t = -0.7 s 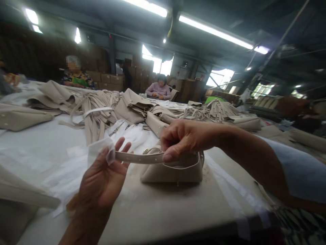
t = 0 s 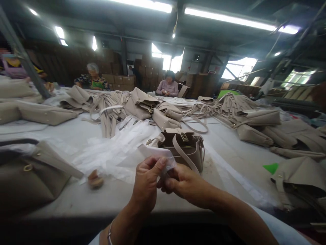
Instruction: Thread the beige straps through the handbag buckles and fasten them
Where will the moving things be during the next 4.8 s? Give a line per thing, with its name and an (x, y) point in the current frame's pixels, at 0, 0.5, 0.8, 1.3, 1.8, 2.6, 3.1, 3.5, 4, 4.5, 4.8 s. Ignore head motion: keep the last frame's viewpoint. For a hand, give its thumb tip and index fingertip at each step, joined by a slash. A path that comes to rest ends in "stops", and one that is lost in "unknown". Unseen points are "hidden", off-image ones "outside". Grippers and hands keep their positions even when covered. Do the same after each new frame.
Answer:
beige handbag: (181, 151) (181, 151) (181, 151) (181, 151) (181, 151) (178, 155) (178, 155) (178, 154) (176, 157) stops
beige strap: (182, 154) (169, 166) (165, 170) (154, 145) (150, 142) (154, 117) (158, 116) (166, 113) (176, 119) (175, 120) (178, 122)
white translucent protective sleeve: (159, 157) (130, 150) (138, 151) (131, 131) (112, 108) (124, 101) (138, 102) (150, 103) (159, 107) (161, 107) (163, 108)
left hand: (163, 156)/(164, 158) (132, 145)/(133, 145) (139, 148)/(141, 147) (141, 134)/(143, 135) (123, 110)/(123, 109) (132, 100)/(133, 100) (144, 102)/(142, 104) (167, 107)/(164, 110) (167, 106)/(162, 108) (167, 107)/(163, 109) (168, 109)/(165, 110)
right hand: (163, 181)/(159, 174) (176, 175)/(177, 179) (168, 174)/(171, 182) (160, 154)/(162, 158) (160, 151)/(165, 158) (159, 124)/(162, 131) (161, 122)/(164, 129) (170, 117)/(172, 124) (192, 133)/(184, 130) (196, 130)/(187, 129) (195, 131)/(181, 129)

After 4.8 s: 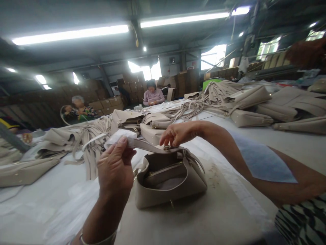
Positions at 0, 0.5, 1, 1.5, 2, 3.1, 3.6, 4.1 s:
beige handbag: (170, 181) (170, 180) (170, 174) (184, 187) (189, 186) (185, 184) (185, 184) (188, 181)
beige strap: (148, 146) (151, 152) (152, 142) (162, 129) (161, 133) (163, 131) (157, 132) (157, 132)
white translucent protective sleeve: (120, 138) (123, 146) (127, 139) (137, 123) (153, 135) (150, 127) (152, 131) (152, 130)
left hand: (127, 137)/(125, 139) (129, 145)/(128, 146) (137, 136)/(135, 139) (150, 119)/(147, 123) (177, 133)/(175, 141) (163, 123)/(162, 131) (172, 130)/(169, 141) (169, 129)/(164, 145)
right hand: (177, 146)/(161, 147) (160, 136)/(159, 136) (162, 138)/(164, 142) (170, 134)/(178, 143) (174, 122)/(176, 133) (188, 148)/(189, 153) stops

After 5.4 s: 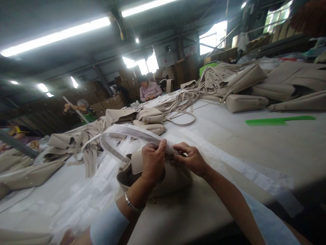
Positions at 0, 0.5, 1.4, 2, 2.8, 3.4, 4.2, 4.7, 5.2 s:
beige handbag: (155, 174) (161, 172) (158, 174) (148, 174) stops
beige strap: (135, 131) (135, 137) (116, 155) (86, 156) outside (26, 199) (40, 191) (43, 186) (47, 180)
white translucent protective sleeve: (137, 132) (138, 137) (117, 155) (96, 153) outside (72, 195) hidden hidden hidden
left hand: (165, 138)/(160, 154) (170, 145)/(168, 153) (85, 157)/(101, 151) (27, 166)/(60, 161) outside/(15, 189) outside outside unknown
right hand: (173, 157)/(171, 148) (173, 153)/(170, 145) (128, 159)/(135, 159) (135, 170)/(143, 170) outside (49, 214)/(85, 198) unknown

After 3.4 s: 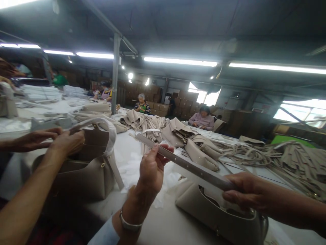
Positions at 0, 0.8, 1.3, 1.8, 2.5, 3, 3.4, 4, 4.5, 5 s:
beige handbag: (220, 214) (220, 214) (220, 214) (220, 214) (220, 214) (225, 210) (224, 207) (228, 209) (230, 211) (236, 219)
beige strap: (196, 170) (169, 160) (175, 159) (181, 159) (284, 186) (280, 193) (235, 201) (235, 206) (233, 210) (241, 183)
white translucent protective sleeve: (227, 194) hidden hidden hidden (281, 206) (283, 210) (247, 207) (251, 206) (242, 200) (254, 208)
left hand: (158, 144)/(164, 147) (94, 110)/(95, 124) unknown

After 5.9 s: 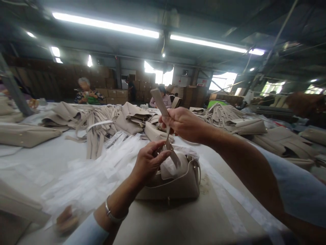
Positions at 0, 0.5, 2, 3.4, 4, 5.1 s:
beige handbag: (171, 180) (166, 179) (169, 178) (170, 182) (170, 183) (170, 188)
beige strap: (168, 129) (138, 127) (150, 151) (140, 148) (140, 150) (141, 142)
white translucent protective sleeve: (174, 162) (174, 162) (165, 155) (157, 153) (193, 160) (172, 177)
left hand: (170, 151)/(168, 143) (162, 148)/(162, 141) (125, 141)/(128, 140) (120, 143)/(129, 140) (150, 156)/(151, 156) (147, 156)/(149, 149)
right hand: (161, 123)/(163, 131) (127, 108)/(125, 116) (168, 151)/(173, 156) (156, 152)/(150, 149) (147, 157)/(142, 146) (149, 152)/(146, 145)

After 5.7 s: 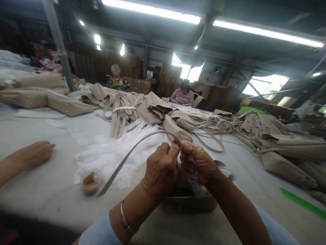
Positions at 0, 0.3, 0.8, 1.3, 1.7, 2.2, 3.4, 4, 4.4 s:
beige strap: (168, 133) (168, 131) (168, 135) (170, 128) (166, 131) (167, 143) (185, 161) (183, 164) (198, 173)
white translucent protective sleeve: (199, 185) (194, 181) (192, 181) (191, 182) (188, 177) (196, 178) (208, 177) (222, 184) (220, 184)
left hand: (174, 153)/(178, 145) (175, 152)/(178, 148) (175, 153)/(177, 151) (176, 156)/(178, 151) (174, 156)/(176, 152) (173, 157)/(176, 154) (172, 162)/(175, 155) (169, 162)/(169, 154) (185, 171)/(192, 164)
right hand: (181, 143)/(175, 143) (181, 143)/(179, 147) (180, 143)/(176, 146) (181, 146)/(177, 147) (178, 146)/(174, 148) (176, 149)/(175, 148) (204, 185)/(197, 175) (234, 189)/(222, 181) (208, 203)/(201, 158)

